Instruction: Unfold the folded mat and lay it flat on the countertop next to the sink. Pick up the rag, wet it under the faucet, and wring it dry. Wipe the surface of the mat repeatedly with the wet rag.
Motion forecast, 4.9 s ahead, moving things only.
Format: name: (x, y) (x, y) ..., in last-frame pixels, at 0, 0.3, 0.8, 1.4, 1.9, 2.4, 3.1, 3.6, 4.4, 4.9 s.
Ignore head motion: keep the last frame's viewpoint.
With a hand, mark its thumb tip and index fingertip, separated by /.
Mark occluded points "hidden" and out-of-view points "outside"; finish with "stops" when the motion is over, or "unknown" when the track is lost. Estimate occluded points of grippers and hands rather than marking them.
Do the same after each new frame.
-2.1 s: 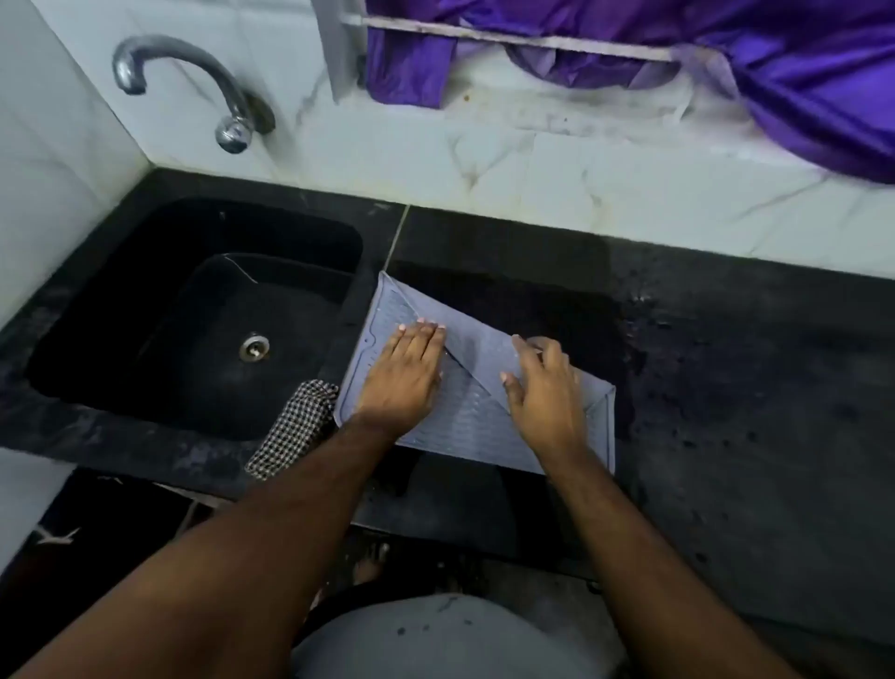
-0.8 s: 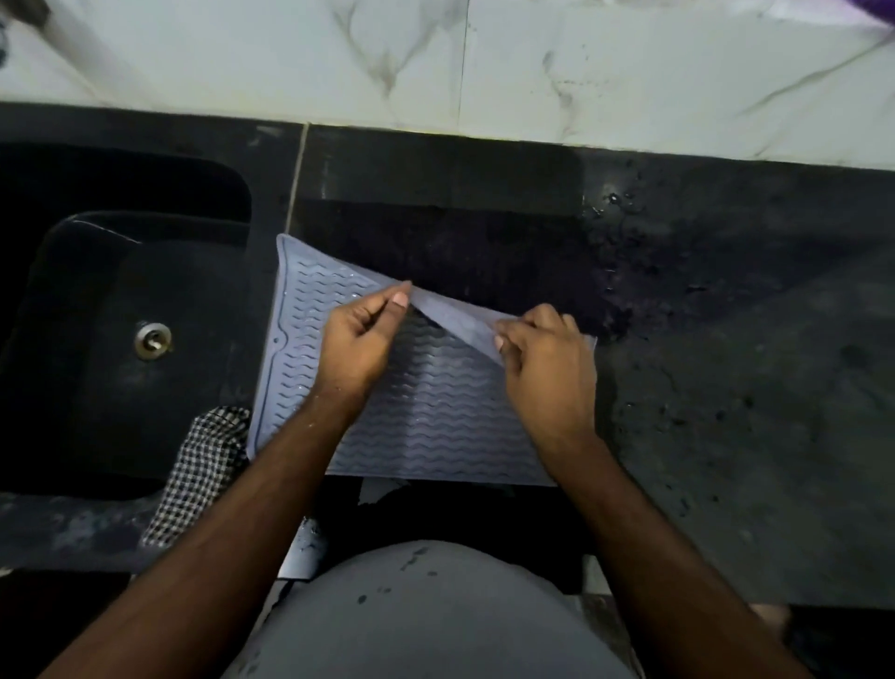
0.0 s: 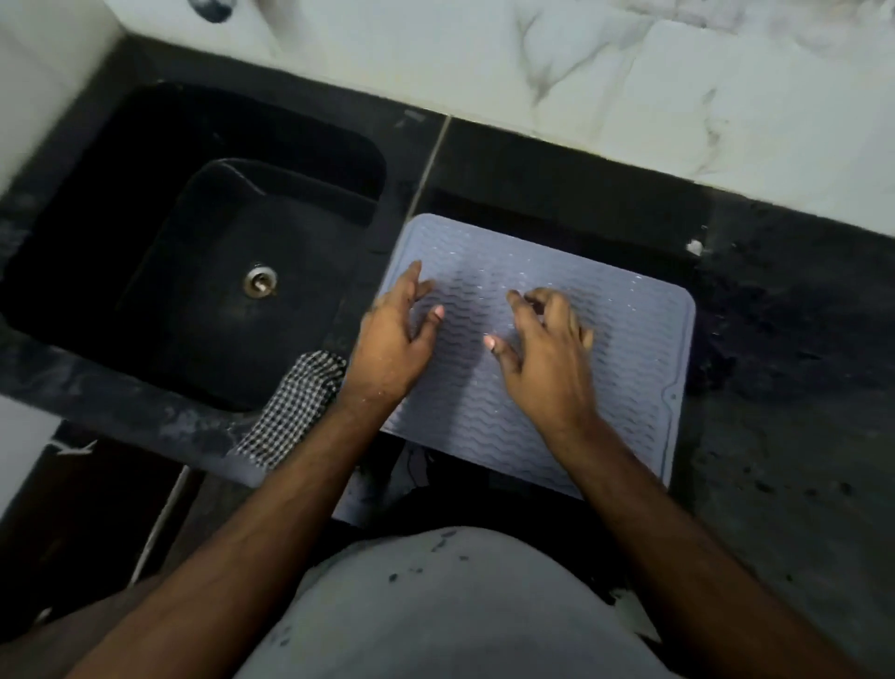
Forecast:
black and white checkered rag: (292, 406) (292, 406) (301, 407) (207, 305) (238, 317) (352, 349) (450, 339) (452, 330) (412, 249) (405, 293)
left hand: (438, 307)/(413, 261) (343, 352)/(330, 321) (302, 394)/(270, 400) (192, 309)/(227, 293) (200, 333)/(241, 320) (299, 265)/(351, 280) (404, 289)/(441, 316) (386, 284)/(391, 293) (402, 333)/(400, 310) (408, 363)/(398, 326)
right hand: (490, 339)/(513, 297) (396, 360)/(412, 311) (321, 407)/(327, 357) (195, 318)/(221, 273) (204, 306)/(256, 311) (415, 283)/(374, 276) (420, 320)/(414, 313) (448, 307)/(450, 304) (451, 252)/(412, 238) (432, 297)/(411, 279)

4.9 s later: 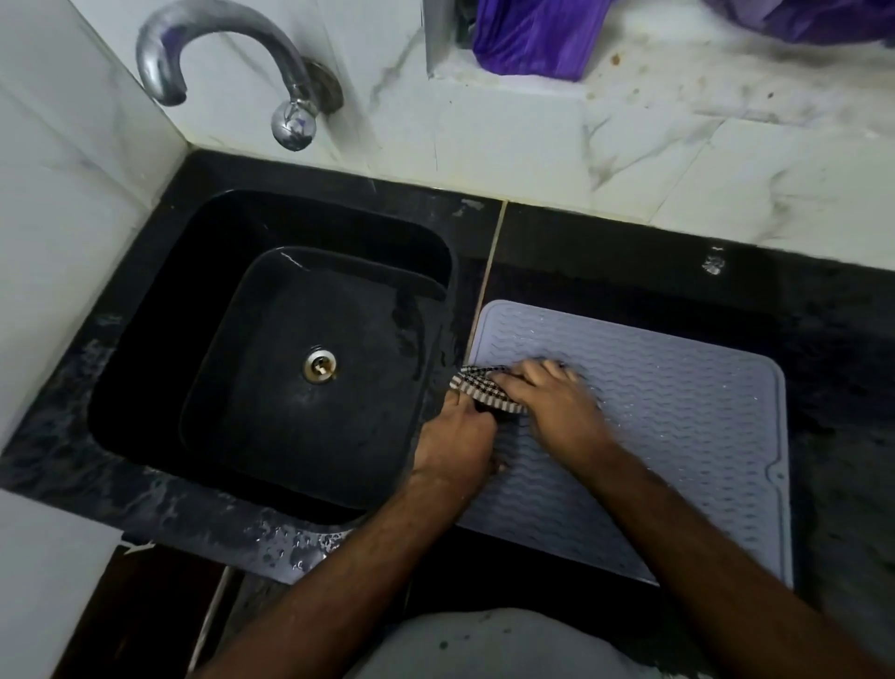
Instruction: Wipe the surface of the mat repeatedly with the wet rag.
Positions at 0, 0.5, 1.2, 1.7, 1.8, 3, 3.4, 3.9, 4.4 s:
black and white checkered rag: (487, 388) (486, 347) (505, 313) (607, 328) (629, 331) (489, 336) (555, 351) (638, 344) (523, 350)
left hand: (500, 461)/(480, 420) (501, 459)/(485, 415) (512, 446)/(493, 378) (510, 450)/(497, 371) (529, 448)/(498, 367) (530, 443)/(502, 402) (532, 450)/(495, 399) (554, 448)/(500, 416) (552, 442)/(508, 337)
right hand: (522, 397)/(491, 372) (501, 346)/(482, 324) (494, 322)/(518, 306) (620, 339)/(637, 324) (648, 346)/(661, 326) (509, 353)/(491, 313) (574, 364)/(554, 328) (661, 366)/(660, 328) (543, 359)/(524, 332)

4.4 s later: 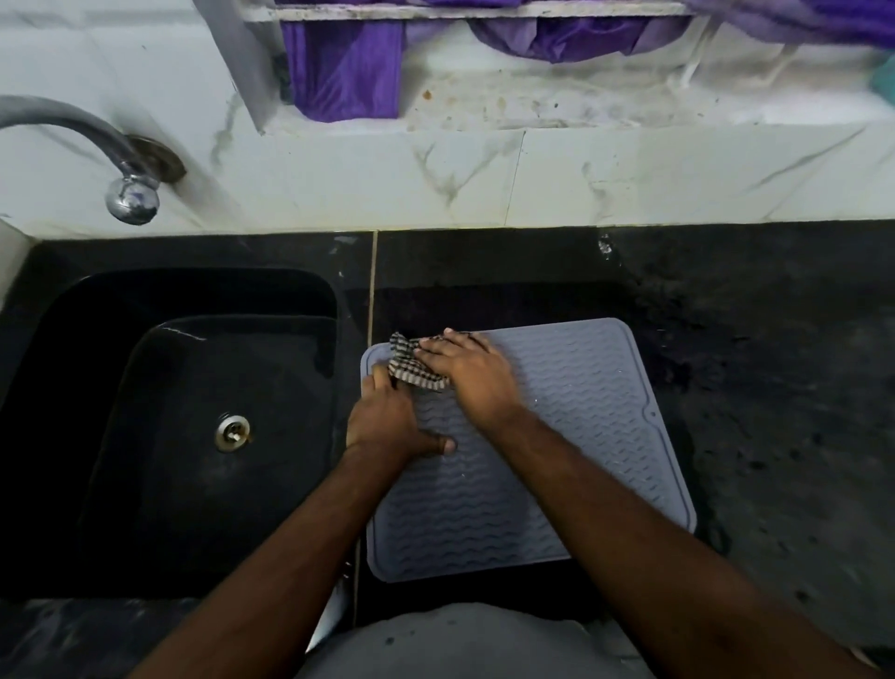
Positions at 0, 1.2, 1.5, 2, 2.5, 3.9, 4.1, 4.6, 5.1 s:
black and white checkered rag: (417, 363) (520, 355) (600, 311) (516, 333) (592, 333) (509, 357) (502, 353) (591, 356) (511, 370)
left hand: (460, 441)/(400, 355) (459, 445)/(413, 353) (530, 430)/(501, 348) (529, 438)/(501, 352) (526, 438)/(499, 354) (520, 425)/(503, 366) (524, 412)/(497, 371) (507, 418)/(505, 358) (507, 422)/(497, 364)
right hand: (436, 366)/(414, 347) (538, 369)/(531, 337) (607, 330)/(623, 298) (536, 351)/(530, 322) (582, 375)/(587, 336) (510, 385)/(521, 340) (514, 364)/(511, 349) (594, 377)/(599, 347) (529, 391)/(522, 357)

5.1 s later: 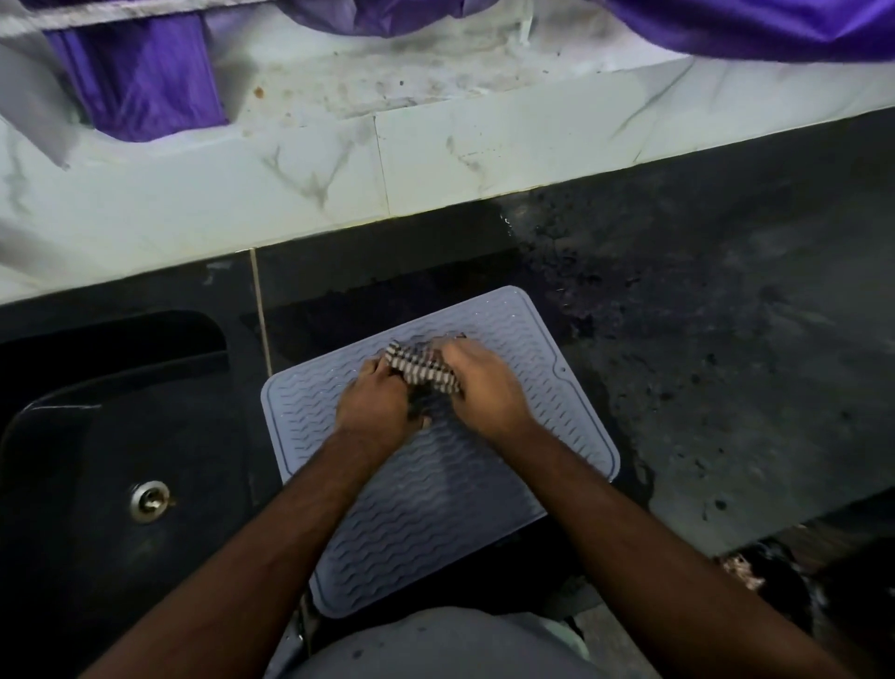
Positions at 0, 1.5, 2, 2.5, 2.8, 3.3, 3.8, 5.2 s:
black and white checkered rag: (422, 365) (419, 314) (368, 361) (266, 392) (306, 406) (317, 358) (376, 388) (294, 392)
left hand: (431, 417)/(410, 360) (351, 429)/(300, 374) (352, 445)/(299, 379) (318, 453)/(274, 395) (316, 440)/(281, 389) (298, 443)/(278, 390) (295, 461)/(276, 395) (304, 453)/(292, 394)
right hand: (445, 382)/(431, 349) (420, 337)/(427, 320) (384, 377)/(355, 361) (310, 399)/(277, 367) (329, 408)/(309, 392) (334, 377)/(318, 355) (386, 385)/(366, 365) (309, 403)/(279, 382)

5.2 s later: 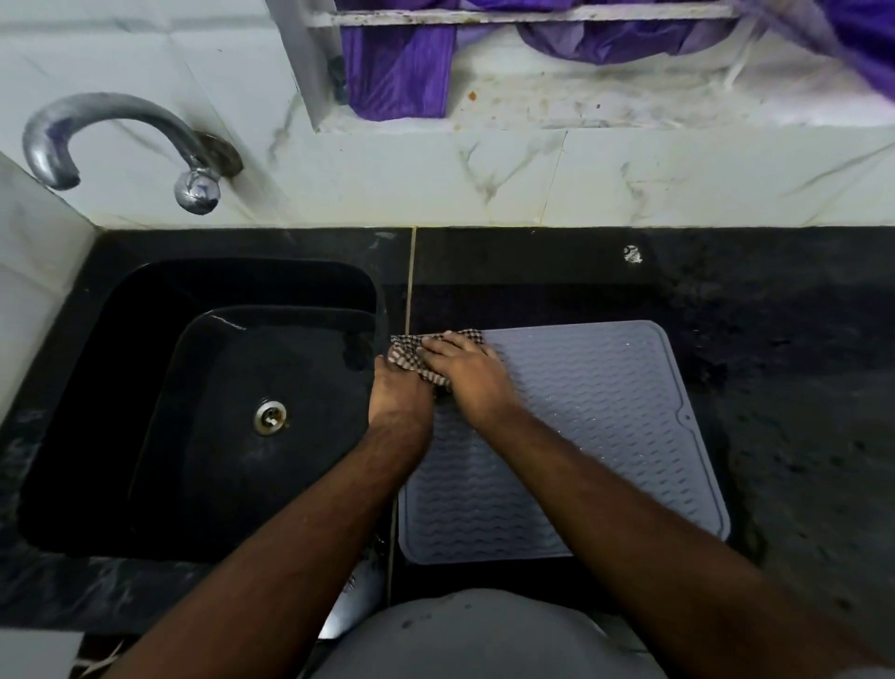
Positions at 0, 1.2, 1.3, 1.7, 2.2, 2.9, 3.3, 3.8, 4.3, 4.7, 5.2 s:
black and white checkered rag: (427, 356) (510, 391) (530, 389) (505, 366) (488, 418) (466, 404) (499, 375) (545, 393) (455, 381) (466, 380) (477, 350)
left hand: (419, 411)/(421, 357) (435, 443)/(404, 360) (438, 443)/(406, 360) (464, 397)/(446, 373) (482, 390)/(472, 373) (468, 371)/(476, 353) (499, 402)/(514, 366) (462, 414)/(458, 376) (429, 460)/(395, 344) (426, 458)/(405, 347) (425, 457)/(408, 348)
right hand: (438, 369)/(416, 344) (524, 392)/(500, 372) (546, 392)/(522, 368) (513, 384)/(507, 362) (510, 380)/(494, 392) (466, 383)/(486, 365) (541, 349)/(472, 372) (565, 361)/(549, 360) (437, 432)/(407, 397) (486, 419)/(441, 399) (465, 365)/(462, 341)

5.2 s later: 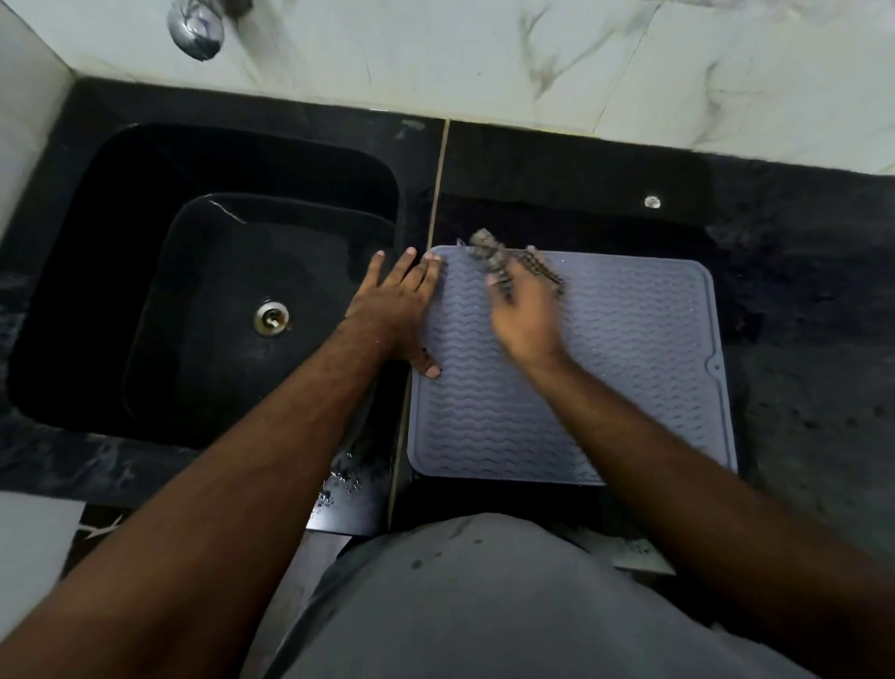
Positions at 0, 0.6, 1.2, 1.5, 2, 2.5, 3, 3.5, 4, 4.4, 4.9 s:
black and white checkered rag: (509, 266) (580, 281) (634, 306) (483, 317) (583, 323) (686, 338) (498, 328) (529, 320) (697, 334) (637, 363) (468, 349)
left hand: (439, 374)/(432, 257) (436, 377)/(438, 258) (442, 376)/(439, 260) (440, 373)/(436, 264) (442, 375)/(438, 261) (453, 377)/(463, 263) (450, 368)/(458, 272) (456, 379)/(478, 281) (452, 384)/(476, 280) stops
right hand: (495, 282)/(493, 255) (577, 314)/(553, 282) (597, 332)/(615, 293) (451, 354)/(455, 301) (594, 367)/(560, 340) (653, 372)/(654, 340) (451, 362)/(464, 327) (533, 362)/(515, 347) (695, 368)/(685, 347) (600, 370)/(616, 341) (430, 390)/(430, 342)

